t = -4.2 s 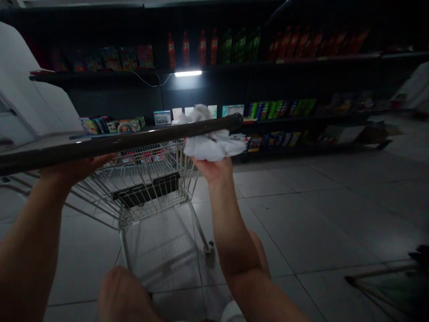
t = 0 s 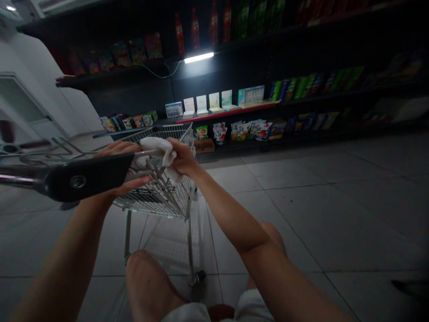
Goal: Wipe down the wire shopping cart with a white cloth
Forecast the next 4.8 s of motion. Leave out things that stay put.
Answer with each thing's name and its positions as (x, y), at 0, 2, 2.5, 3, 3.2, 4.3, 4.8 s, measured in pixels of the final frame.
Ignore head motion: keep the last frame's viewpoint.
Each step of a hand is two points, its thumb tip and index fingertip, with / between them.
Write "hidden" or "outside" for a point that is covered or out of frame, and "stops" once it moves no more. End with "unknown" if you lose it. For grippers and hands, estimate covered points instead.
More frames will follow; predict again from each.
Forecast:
wire shopping cart: (158, 179) (149, 174) (152, 175) (157, 174) (157, 173) (152, 172) (157, 173)
white cloth: (164, 156) hidden hidden (150, 167) (155, 163) hidden hidden
left hand: (153, 180)/(147, 156) (98, 176)/(105, 166) (95, 175)/(105, 165) (93, 175)/(104, 166) (93, 176)/(104, 166) (94, 176)/(105, 166) (87, 175)/(100, 164)

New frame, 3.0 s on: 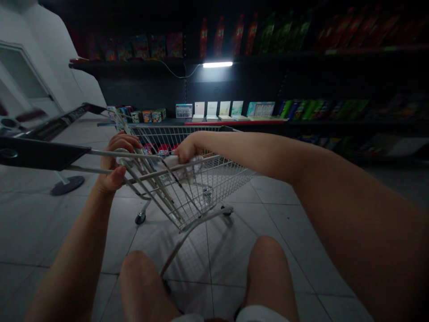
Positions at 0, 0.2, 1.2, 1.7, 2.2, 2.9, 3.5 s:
wire shopping cart: (188, 174) (187, 174) (184, 173) (186, 174) (188, 172) (192, 169) (195, 169)
white cloth: (169, 165) (179, 163) hidden hidden (151, 160) (173, 188) (191, 207)
right hand: (172, 158)/(179, 154) (165, 157)/(177, 170) unknown

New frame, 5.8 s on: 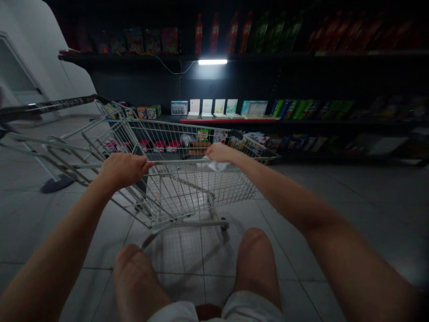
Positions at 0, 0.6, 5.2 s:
white cloth: (216, 164) (215, 161) (190, 185)
left hand: (153, 165)/(140, 169) (151, 166)/(136, 170) (174, 177)/(155, 176)
right hand: (188, 152)/(189, 152) (215, 167)/(212, 158) (186, 188)/(185, 189)

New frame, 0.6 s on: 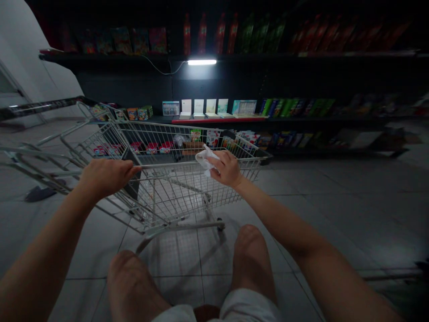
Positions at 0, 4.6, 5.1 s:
white cloth: (206, 161) (182, 187) (185, 195)
left hand: (140, 169)/(125, 174) (165, 180)/(145, 180) (148, 185)/(131, 185)
right hand: (207, 167)/(203, 158) (178, 190)/(177, 191) (180, 198)/(172, 201)

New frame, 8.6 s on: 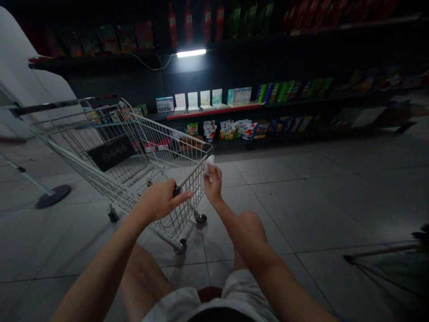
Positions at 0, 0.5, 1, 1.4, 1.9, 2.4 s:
white cloth: (209, 165) (202, 157) (198, 168) (196, 192) (209, 158) (205, 180)
left hand: (189, 190)/(177, 192) (172, 188)/(168, 194) (172, 188)/(168, 192) stops
right hand: (205, 177)/(205, 166) (199, 169)/(199, 156) (195, 179)/(197, 165) (196, 195)/(195, 185) (206, 167)/(208, 155) (204, 183)/(205, 172)

